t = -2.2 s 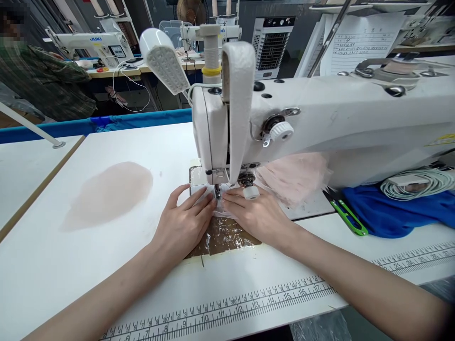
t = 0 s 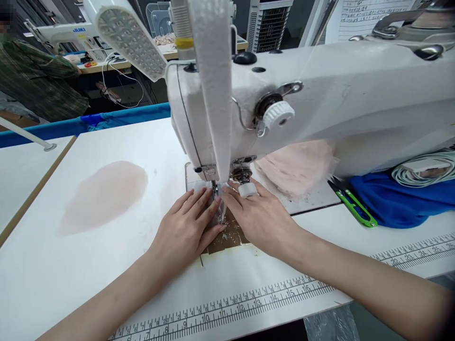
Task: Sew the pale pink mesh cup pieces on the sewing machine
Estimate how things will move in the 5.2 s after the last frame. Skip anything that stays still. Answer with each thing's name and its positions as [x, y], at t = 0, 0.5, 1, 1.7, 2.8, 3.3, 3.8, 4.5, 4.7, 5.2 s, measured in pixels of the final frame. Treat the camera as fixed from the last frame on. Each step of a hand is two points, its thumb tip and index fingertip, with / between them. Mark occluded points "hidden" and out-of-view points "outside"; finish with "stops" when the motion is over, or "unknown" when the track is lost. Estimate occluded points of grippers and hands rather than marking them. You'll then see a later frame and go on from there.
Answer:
pale pink mesh cup piece: [220, 204] [219, 202] [218, 199] [210, 202] [211, 200] [219, 201] [214, 199] stops
left hand: [222, 225]/[220, 199] [224, 226]/[221, 199] [223, 226]/[220, 197] [209, 211]/[215, 199] [212, 196]/[215, 199] [213, 207]/[221, 206] [212, 222]/[223, 210] [212, 221]/[224, 208] [212, 221]/[223, 207] [212, 215]/[222, 202]
right hand: [237, 205]/[223, 194] [239, 205]/[225, 198] [239, 203]/[224, 192] [220, 200]/[217, 198] [220, 193]/[220, 194] [225, 209]/[225, 214] [231, 215]/[223, 216] [232, 212]/[224, 216] [233, 210]/[225, 216] [231, 204]/[225, 207]

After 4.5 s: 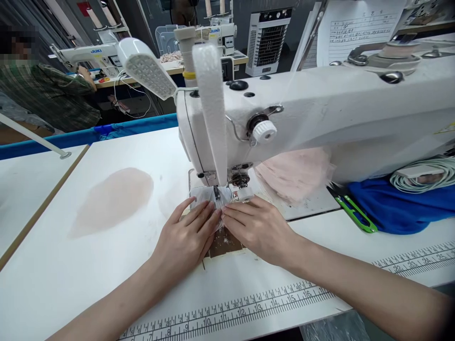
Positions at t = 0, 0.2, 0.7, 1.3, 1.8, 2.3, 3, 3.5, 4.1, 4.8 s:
pale pink mesh cup piece: [215, 204] [213, 204] [213, 203] [212, 202] [213, 199] [210, 194] [178, 250] [84, 274] [113, 197] [111, 198]
left hand: [214, 225]/[225, 212] [214, 225]/[224, 211] [214, 219]/[223, 206] [213, 232]/[221, 220] [214, 227]/[219, 208] [211, 215]/[216, 196] [166, 254]/[162, 274] [72, 234]/[80, 237] [107, 170]/[112, 171] [84, 181]/[89, 173]
right hand: [233, 216]/[225, 220] [234, 214]/[226, 220] [232, 209]/[226, 212] [231, 218]/[224, 217] [231, 211]/[225, 209] [227, 207]/[225, 203] [210, 254]/[190, 205] [105, 243]/[116, 248] [134, 175]/[135, 178] [146, 180]/[140, 179]

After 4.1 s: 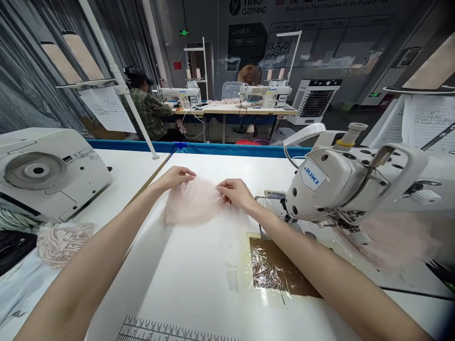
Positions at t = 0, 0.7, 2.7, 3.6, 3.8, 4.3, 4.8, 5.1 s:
pale pink mesh cup piece: hidden hidden [397, 241] [355, 330] outside outside outside outside
left hand: [198, 178]/[195, 179] [180, 182]/[179, 176] [241, 258]/[258, 258] outside/[362, 323] outside/[350, 323] [308, 287]/[308, 284] [351, 335]/[319, 319] [332, 305]/[323, 333]
right hand: [218, 188]/[218, 191] [223, 195]/[220, 192] [437, 277]/[400, 260] [369, 334]/outside [350, 324]/outside [323, 304]/[330, 324] [334, 287]/[343, 311] [340, 290]/[356, 313]

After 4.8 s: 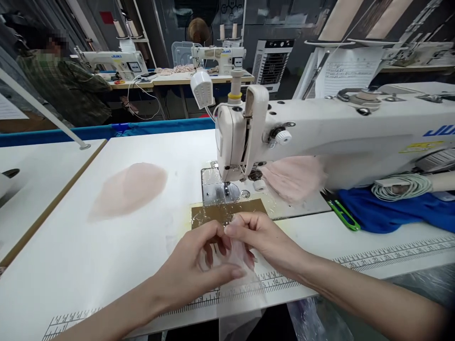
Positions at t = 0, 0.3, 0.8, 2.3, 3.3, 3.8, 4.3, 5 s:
pale pink mesh cup piece: [236, 279] [228, 293] [210, 285] [209, 276] [233, 245] [233, 246] [231, 245] [236, 246]
left hand: [239, 257]/[226, 253] [230, 241]/[226, 262] [218, 231]/[204, 256] [219, 227]/[210, 241] [221, 219]/[226, 221] [221, 218]/[225, 222] [222, 217]/[220, 224] [229, 225]/[224, 235]
right hand: [225, 228]/[239, 242] [232, 228]/[249, 240] [226, 273]/[226, 259] [225, 236]/[228, 234] [234, 216]/[232, 216] [233, 215]/[232, 215] [233, 218]/[228, 218] [236, 217]/[234, 222]

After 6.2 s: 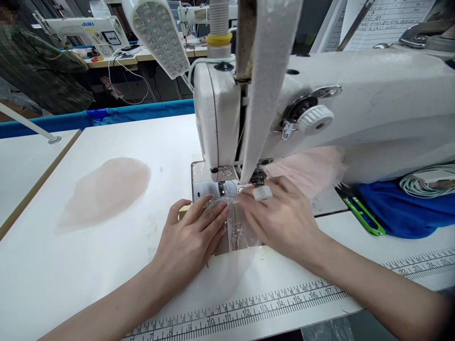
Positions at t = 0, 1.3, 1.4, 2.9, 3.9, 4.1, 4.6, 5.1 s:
pale pink mesh cup piece: [237, 237] [235, 228] [236, 227] [222, 204] [220, 213] [221, 211] [222, 218] [228, 223]
left hand: [221, 223]/[234, 208] [226, 225]/[228, 204] [225, 224]/[229, 203] [217, 209]/[213, 215] [206, 215]/[218, 205] [210, 217]/[211, 222] [219, 228]/[208, 242] [223, 244]/[234, 227]
right hand: [249, 201]/[237, 195] [241, 206]/[229, 194] [241, 205]/[229, 193] [244, 200]/[235, 199] [243, 205]/[231, 203] [243, 202]/[231, 201] [245, 213]/[240, 221] [243, 226]/[241, 235]

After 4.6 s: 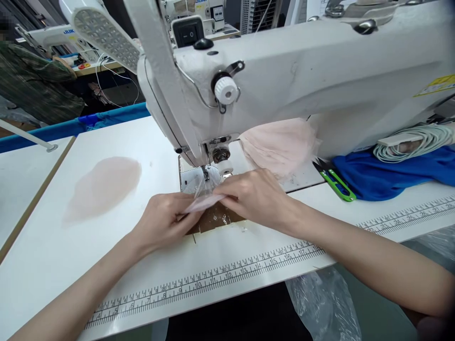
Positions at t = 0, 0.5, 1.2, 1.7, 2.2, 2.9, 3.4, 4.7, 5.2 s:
pale pink mesh cup piece: [203, 199] [210, 203] [209, 194] [206, 197] [209, 197] [207, 196] [208, 195] [208, 187] [208, 186]
left hand: [200, 207]/[193, 221] [205, 221]/[216, 206] [199, 204]/[212, 189] [198, 204]/[212, 192] [200, 210]/[212, 196] [202, 202]/[213, 196] [202, 213]/[213, 201] [197, 197]/[210, 188] [198, 194]/[209, 185]
right hand: [224, 192]/[221, 200] [222, 204]/[222, 212] [223, 189]/[221, 198] [219, 191]/[217, 198] [217, 193]/[217, 201] [218, 190]/[218, 198] [224, 197]/[223, 206] [221, 186]/[215, 192] [222, 182]/[216, 190]

